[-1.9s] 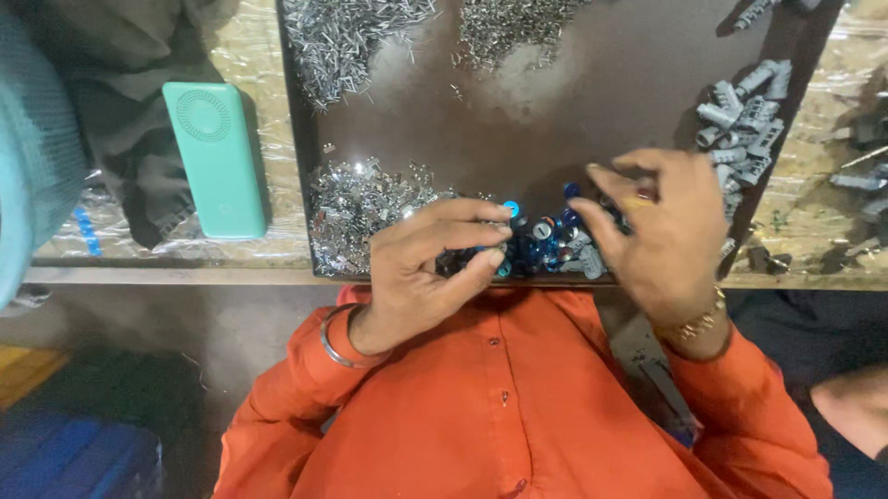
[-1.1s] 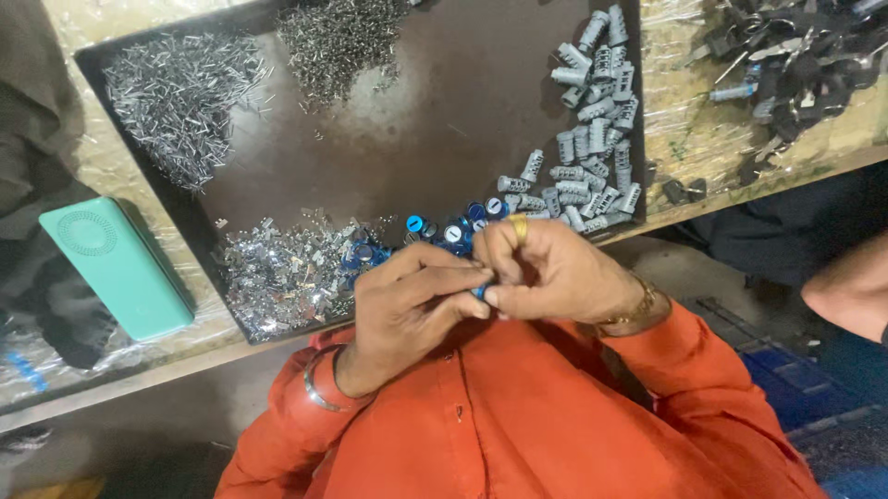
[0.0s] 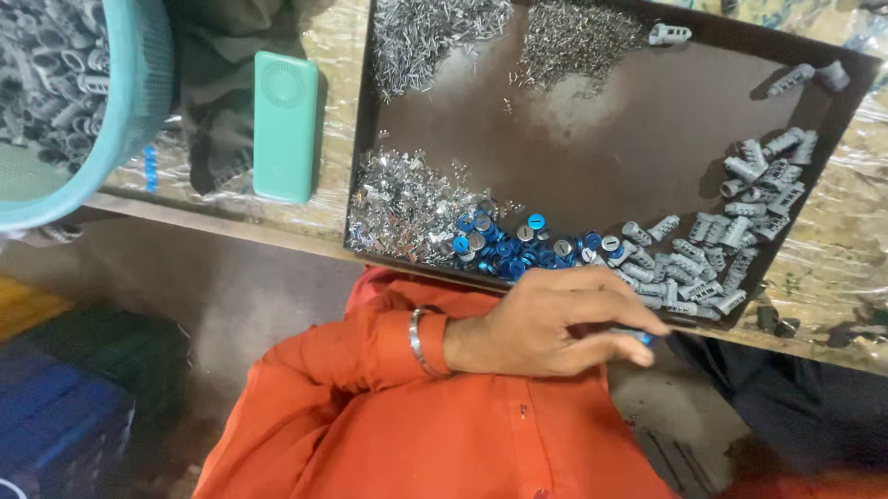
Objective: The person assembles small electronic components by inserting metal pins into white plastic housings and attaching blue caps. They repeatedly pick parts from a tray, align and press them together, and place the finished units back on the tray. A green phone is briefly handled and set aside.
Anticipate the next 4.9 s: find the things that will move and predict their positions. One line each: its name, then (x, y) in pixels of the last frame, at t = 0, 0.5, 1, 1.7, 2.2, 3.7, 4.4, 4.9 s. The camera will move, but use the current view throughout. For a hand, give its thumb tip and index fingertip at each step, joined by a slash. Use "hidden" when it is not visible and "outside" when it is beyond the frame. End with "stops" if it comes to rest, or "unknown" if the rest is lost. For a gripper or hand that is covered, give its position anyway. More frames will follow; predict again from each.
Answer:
bunch of black-headed keys: (829, 304) (739, 393) (764, 335) (811, 224) stops
left hand: (639, 364)/(651, 332) (703, 388)/(727, 342) (599, 369)/(600, 352) (459, 225)/(456, 208) (459, 242)/(453, 223) (513, 237)/(520, 245) (509, 238)/(511, 247) (517, 246)/(525, 246)
right hand: (804, 350)/(802, 349) (750, 370)/(747, 377) (670, 192)/(677, 168) (503, 122)/(499, 99) (531, 124)/(541, 118) (537, 244)/(539, 237) (528, 240)/(535, 233) (542, 240)/(547, 233)

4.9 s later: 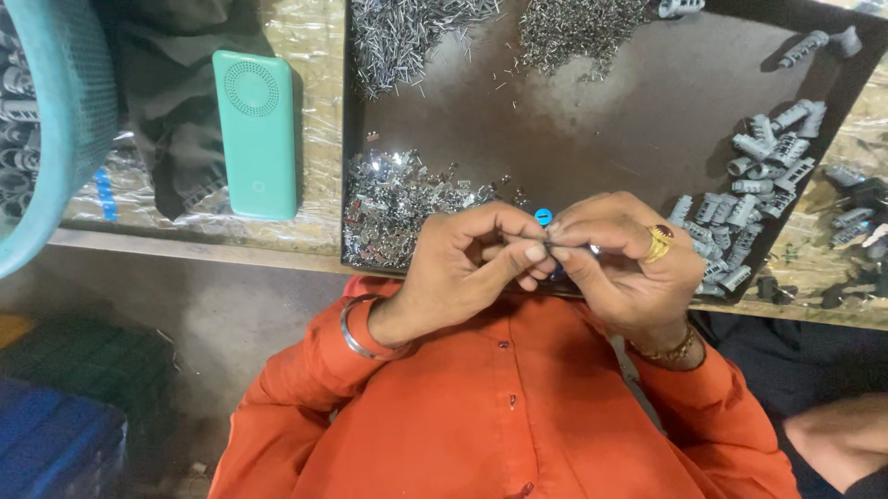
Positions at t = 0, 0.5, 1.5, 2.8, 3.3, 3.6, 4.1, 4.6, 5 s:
small metal plate: (545, 243) (521, 245) (474, 228) (538, 261) (542, 272) (552, 279) (554, 277) (548, 294) (568, 281)
left hand: (532, 249)/(539, 247) (502, 244)/(502, 242) (466, 226)/(466, 225) (528, 259)/(524, 260) (533, 274)/(521, 272) (544, 280)/(531, 279) (549, 281)/(538, 280) (544, 295)/(537, 295) (564, 284)/(558, 280)
right hand: (558, 241)/(565, 234) (426, 70)/(426, 29) unknown

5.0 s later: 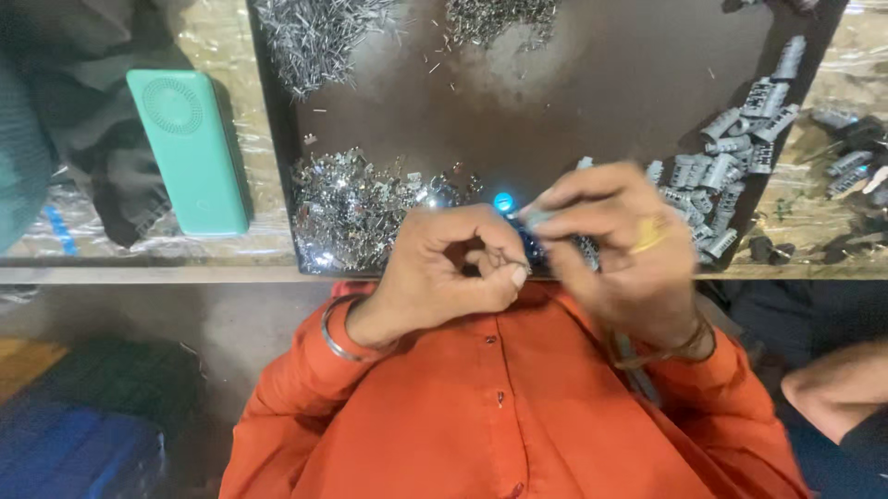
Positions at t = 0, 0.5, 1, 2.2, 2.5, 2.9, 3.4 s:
grey slotted cylinder housing: (538, 220) (533, 273) (524, 211) (533, 282) (519, 283) (564, 280) (560, 291)
blue round cap: hidden hidden hidden (546, 285) (533, 288) (585, 284) (584, 294)
grey slotted cylinder housing: (584, 166) (522, 168) stops
left hand: (521, 271)/(514, 267) (512, 281)/(495, 279) (505, 237)/(495, 226) (536, 291)/(547, 263) (529, 294)/(548, 278) (583, 294)/(600, 271) (584, 306)/(599, 279)
right hand: (545, 225)/(547, 207) (539, 282)/(541, 262) (516, 211)/(516, 217) (568, 282)/(591, 269) outside outside outside

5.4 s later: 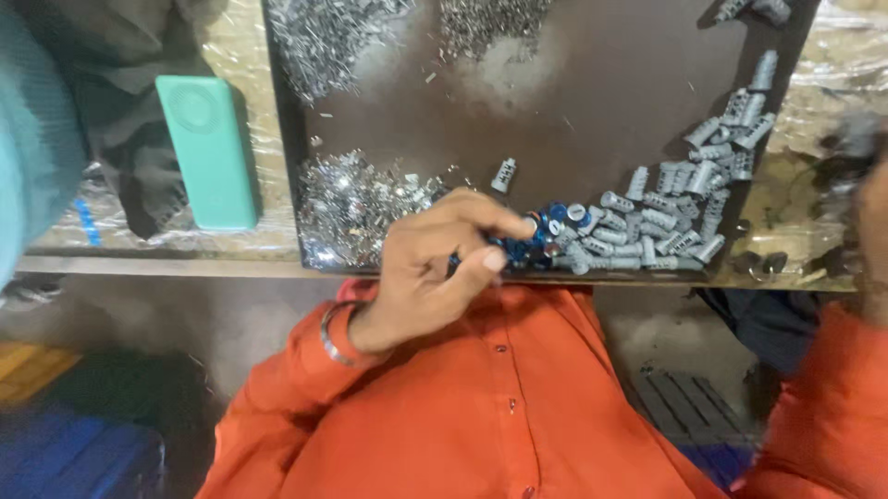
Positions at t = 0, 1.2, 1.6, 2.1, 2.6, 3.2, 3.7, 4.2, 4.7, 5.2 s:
small metal plate: hidden hidden (417, 230) (467, 226) (425, 228) (438, 209) (414, 201) (441, 215) (459, 235) (457, 264)
left hand: (501, 268)/(480, 265) (398, 229)/(385, 219) (408, 231)/(417, 215) (455, 228)/(465, 228) (417, 231)/(420, 229) (430, 213)/(428, 207) (409, 202)/(404, 202) (431, 214)/(430, 214) (457, 239)/(441, 246) (456, 269)/(447, 267)

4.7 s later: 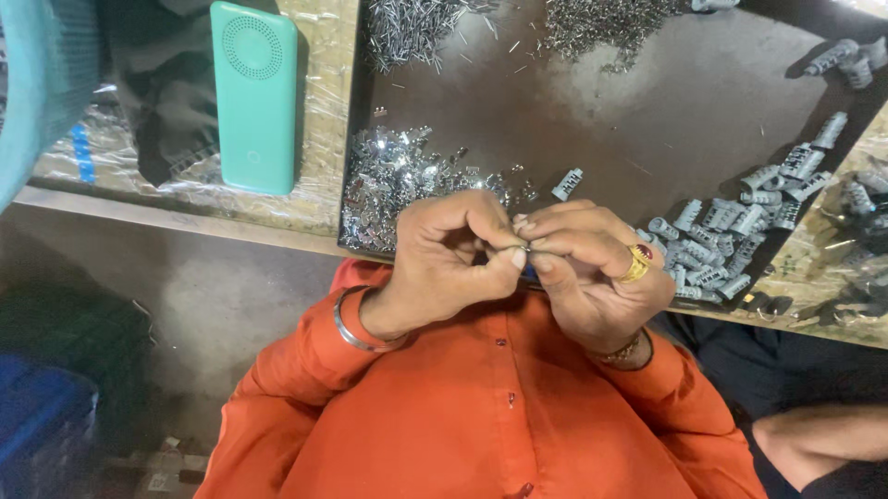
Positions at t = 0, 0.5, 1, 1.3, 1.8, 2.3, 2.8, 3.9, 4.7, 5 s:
bunch of black-headed keys: (860, 229) (860, 229) (860, 229) (860, 229) (860, 229) (860, 229) (860, 229) (860, 229) outside (741, 380)
grey slotted cylinder housing: (568, 183) (568, 183) (547, 262) (554, 273) (527, 255) (497, 236) (521, 232) (565, 284) (632, 285) hidden
blue round cap: hidden hidden hidden hidden hidden hidden hidden (592, 290) (667, 297) (712, 323)
small metal plate: (526, 249) (512, 277) (533, 265) (546, 273) hidden hidden hidden hidden hidden hidden
left hand: (521, 252)/(502, 257) (511, 282)/(500, 278) (526, 266)/(516, 262) (537, 282)/(523, 276) (549, 243)/(542, 224) (490, 245)/(507, 223) (516, 238)/(530, 209) (587, 297)/(612, 281) (661, 308)/(680, 282) (713, 329)/(739, 300)
right hand: (537, 247)/(545, 237) (565, 217)/(592, 172) (562, 270)/(567, 252) (569, 281)/(563, 262) (567, 240)/(581, 236) (585, 229)/(564, 207) (576, 234)/(572, 208) outside outside (754, 328)/(778, 322)

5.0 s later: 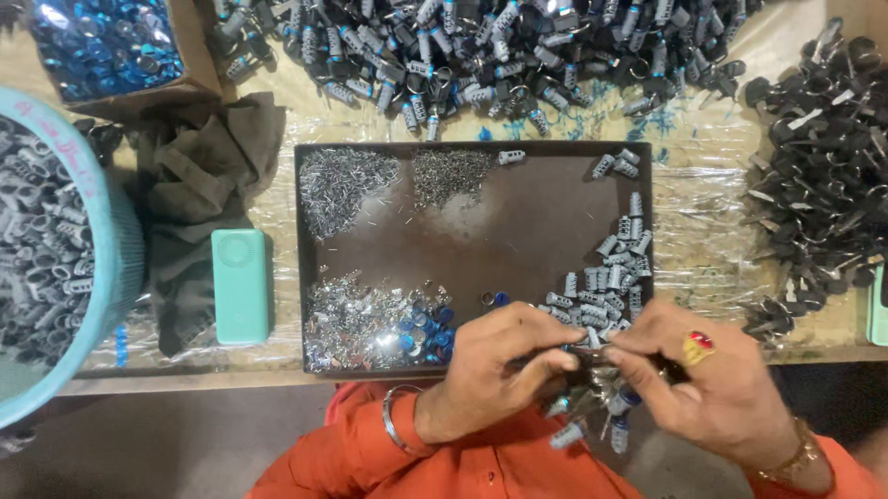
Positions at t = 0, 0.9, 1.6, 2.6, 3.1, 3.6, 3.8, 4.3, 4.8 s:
bunch of black-headed keys: (597, 388) (712, 254) stops
small metal plate: hidden hidden hidden (410, 329) (396, 307) (430, 311) (431, 312) (437, 316) (446, 325)
left hand: (576, 357)/(577, 329) (555, 449)/(536, 430) (406, 328)/(411, 306) (410, 328)/(411, 326) (392, 314)/(390, 310) (423, 314)/(424, 310) (427, 315)/(424, 311) (432, 319)/(433, 316) (443, 328)/(439, 328)
right hand: (618, 352)/(627, 340) (415, 300)/(401, 281) (506, 228)/(507, 223) (409, 284)/(378, 259) (360, 262)/(358, 256) (440, 312)/(445, 304) (440, 321)/(443, 316) (444, 323)/(447, 313) (459, 328)/(461, 323)

